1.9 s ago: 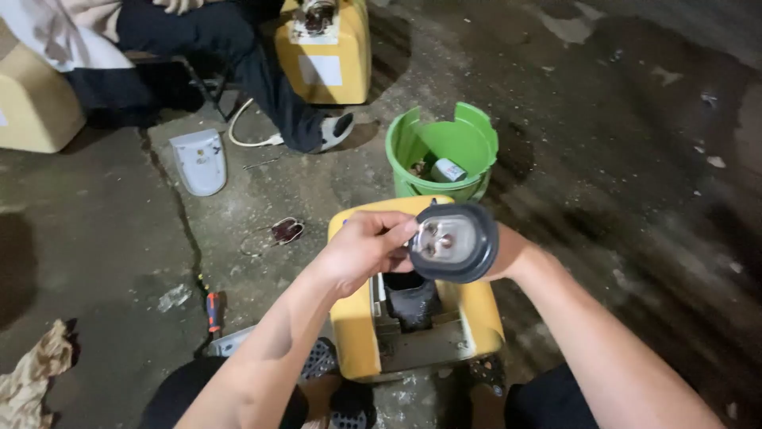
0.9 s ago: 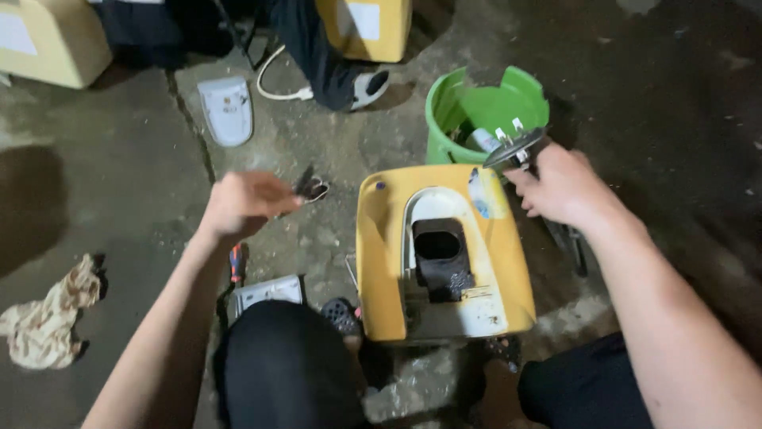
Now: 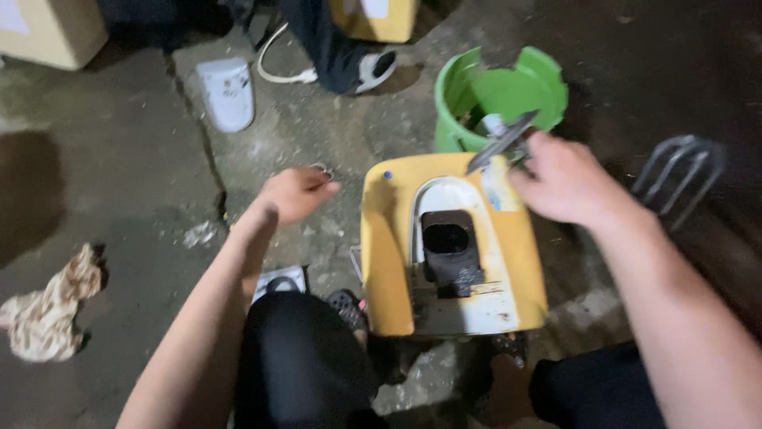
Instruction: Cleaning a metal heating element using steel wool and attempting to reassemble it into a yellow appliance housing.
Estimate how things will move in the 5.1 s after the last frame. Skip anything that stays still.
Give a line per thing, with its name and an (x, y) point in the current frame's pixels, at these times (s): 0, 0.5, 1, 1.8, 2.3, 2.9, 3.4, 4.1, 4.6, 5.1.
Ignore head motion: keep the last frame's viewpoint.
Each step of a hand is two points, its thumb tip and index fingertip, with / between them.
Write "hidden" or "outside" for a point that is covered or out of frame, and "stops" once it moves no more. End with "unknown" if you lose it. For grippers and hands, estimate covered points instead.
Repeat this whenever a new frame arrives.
metal heating element with oval flange: (502, 142) (465, 169) (452, 213) (472, 230) (475, 226) (489, 220) (485, 212) (497, 209) (489, 205) (481, 201)
steel wool wad: (467, 276) (453, 288) (446, 293) (464, 266) (492, 224) (489, 210) (465, 199) (480, 227) (481, 218) (472, 217)
left hand: (331, 189)/(324, 191) (427, 311)/(431, 290) (440, 311)/(440, 306) (428, 250)/(422, 247) (485, 233)/(482, 216) (456, 204)/(448, 189) (463, 218)/(455, 200) (475, 231)/(477, 213) (462, 221)/(466, 214) (452, 219)/(462, 216)
right hand: (519, 175)/(529, 165) (471, 176)/(476, 169) (475, 210)/(474, 221) (474, 282)/(488, 241) (518, 238)/(515, 239) (514, 222)/(519, 224) (504, 219)/(517, 226) (516, 212)/(528, 218) (518, 205)/(524, 217) (513, 213)/(511, 217)

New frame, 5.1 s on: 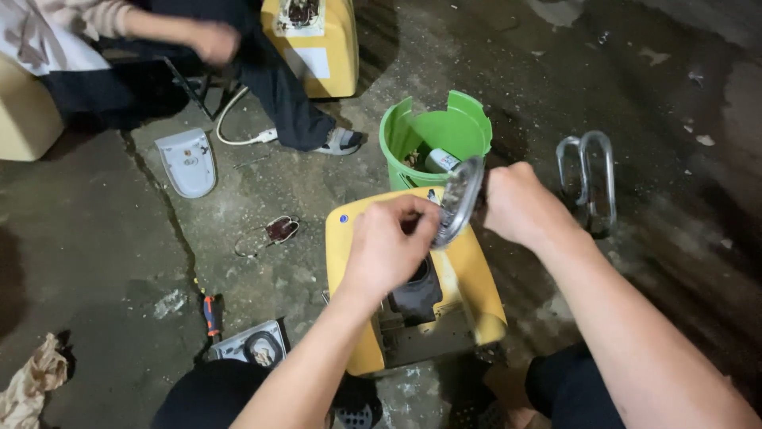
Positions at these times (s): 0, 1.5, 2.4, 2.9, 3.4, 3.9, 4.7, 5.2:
metal heating element with oval flange: (458, 203) (460, 193) (445, 207) (500, 158) (466, 173) (455, 181) (431, 215) (440, 193)
steel wool wad: (442, 219) (423, 201) (421, 216) (431, 208) (441, 199) (437, 197) hidden hidden
left hand: (430, 222)/(440, 219) (427, 208)/(431, 185) (414, 195)/(430, 193) (408, 232)/(417, 225) (439, 210)/(424, 199) (429, 217)/(405, 202) (426, 198)/(430, 185) (435, 224)/(444, 215)
right hand: (489, 212)/(488, 216) (430, 231)/(448, 202) (419, 235)/(440, 221) (440, 204)/(447, 196) (445, 181)/(456, 186) (440, 194)/(452, 201) (440, 227)/(443, 235) (448, 223)/(454, 230)

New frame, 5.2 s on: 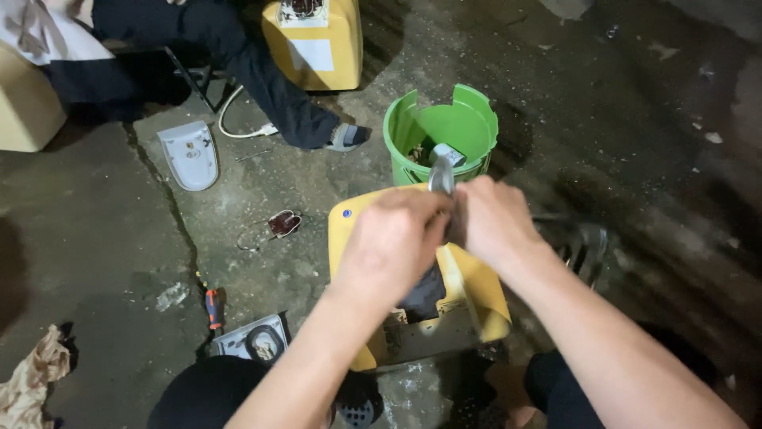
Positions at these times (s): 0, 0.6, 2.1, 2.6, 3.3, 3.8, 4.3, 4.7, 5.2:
metal heating element with oval flange: (443, 187) (452, 183) (459, 181) (467, 183) (438, 212) (440, 220) (447, 221) (433, 220) (427, 238)
steel wool wad: hidden hidden (426, 196) (411, 179) (410, 191) (423, 216) (432, 217) (397, 181) (418, 192)
left hand: (438, 220)/(447, 211) (444, 233)/(447, 234) (417, 209)/(420, 196) (407, 185)/(405, 162) (397, 197)/(408, 183) (418, 216)/(425, 203) (427, 222)/(437, 208) (408, 185)/(411, 168) (413, 194)/(419, 186)
right hand: (451, 218)/(457, 226) (473, 202)/(476, 211) (433, 204)/(446, 194) (438, 202)/(455, 205) (427, 246)/(439, 223) (437, 241)/(441, 228) (442, 243)/(445, 230) (439, 248)/(441, 232) (428, 262)/(428, 244)

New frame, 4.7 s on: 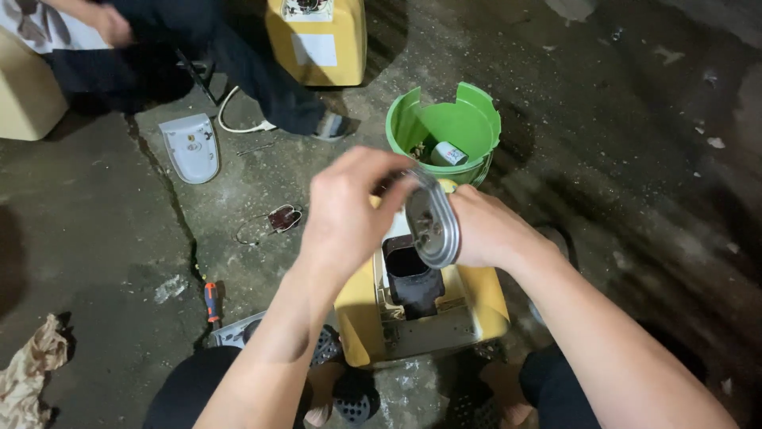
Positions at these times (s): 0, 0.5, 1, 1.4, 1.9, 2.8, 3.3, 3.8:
metal heating element with oval flange: (432, 219) (426, 237) (442, 231) (430, 231) (458, 197) (464, 190) (481, 166) (466, 174)
steel wool wad: (399, 179) (419, 191) (448, 205) (422, 186) (430, 187) (443, 199) (445, 206) (425, 197)
left hand: (409, 182)/(413, 166) (414, 192)/(420, 184) (437, 207)/(448, 199) (414, 192)/(425, 179) (419, 193)/(419, 181) (427, 211)/(431, 200) (434, 209)/(435, 205) (414, 197)/(415, 188)
right hand: (438, 247)/(441, 231) (427, 261)/(427, 243) (432, 251)/(436, 242) (431, 262)/(429, 239) (431, 220)/(440, 209) (444, 204)/(450, 199) (443, 178)/(460, 169) (423, 198)/(439, 172)

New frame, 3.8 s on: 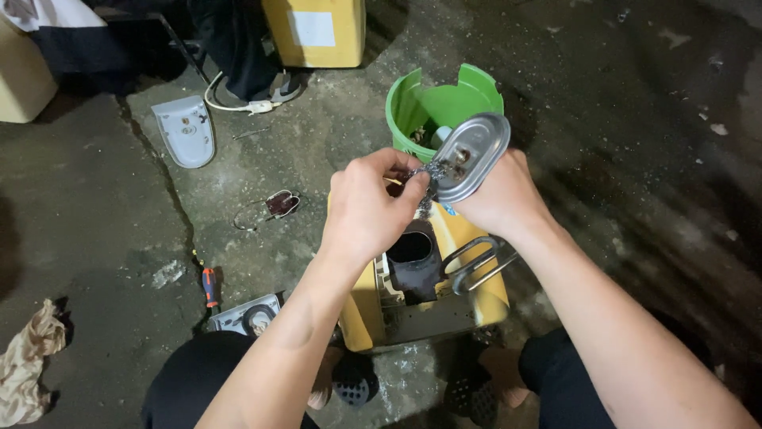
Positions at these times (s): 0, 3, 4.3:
metal heating element with oval flange: (469, 158) (381, 162) (420, 193)
steel wool wad: (427, 181) hidden (376, 135)
left hand: (416, 181)/(417, 173) (362, 134)/(364, 153) (381, 139)/(392, 118)
right hand: (425, 183)/(441, 157) (523, 418)/outside (410, 274)/(403, 174)

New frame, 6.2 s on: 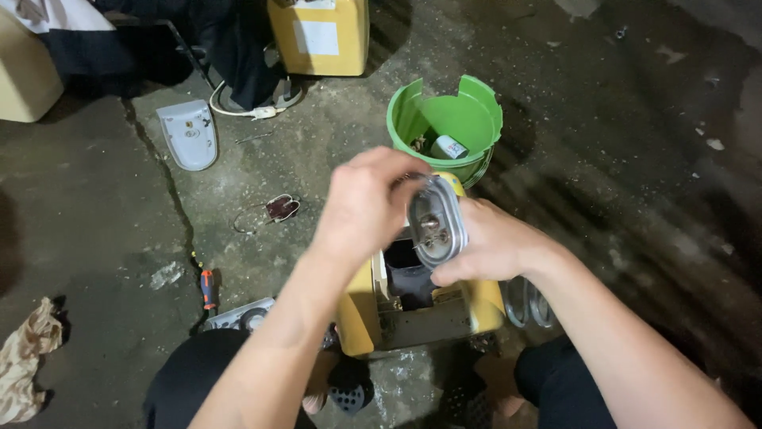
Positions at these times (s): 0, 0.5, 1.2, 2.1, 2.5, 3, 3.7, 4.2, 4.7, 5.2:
metal heating element with oval flange: (436, 220) (440, 225) (437, 240) (464, 212) (484, 179) (471, 183) (479, 185) (463, 184) (460, 184) (437, 223)
steel wool wad: (417, 178) (434, 181) (438, 198) (426, 197) (453, 201) (431, 185) (427, 192) (442, 203) (431, 196) (414, 182)
left hand: (418, 189)/(434, 180) (429, 188)/(441, 178) (432, 198)/(446, 189) (432, 208)/(432, 193) (450, 205)/(443, 198) (422, 184)/(418, 181) (428, 192)/(423, 187) (440, 207)/(436, 205) (433, 207)/(431, 205) (439, 198)/(444, 178)
right hand: (441, 283)/(432, 234) (442, 288)/(439, 241) (439, 312)/(449, 261) (443, 237)/(457, 225) (456, 184)/(460, 186) (439, 200)/(456, 175) (429, 212)/(439, 179) (437, 192)/(436, 189) (448, 178)/(442, 183) (435, 211)/(437, 210)

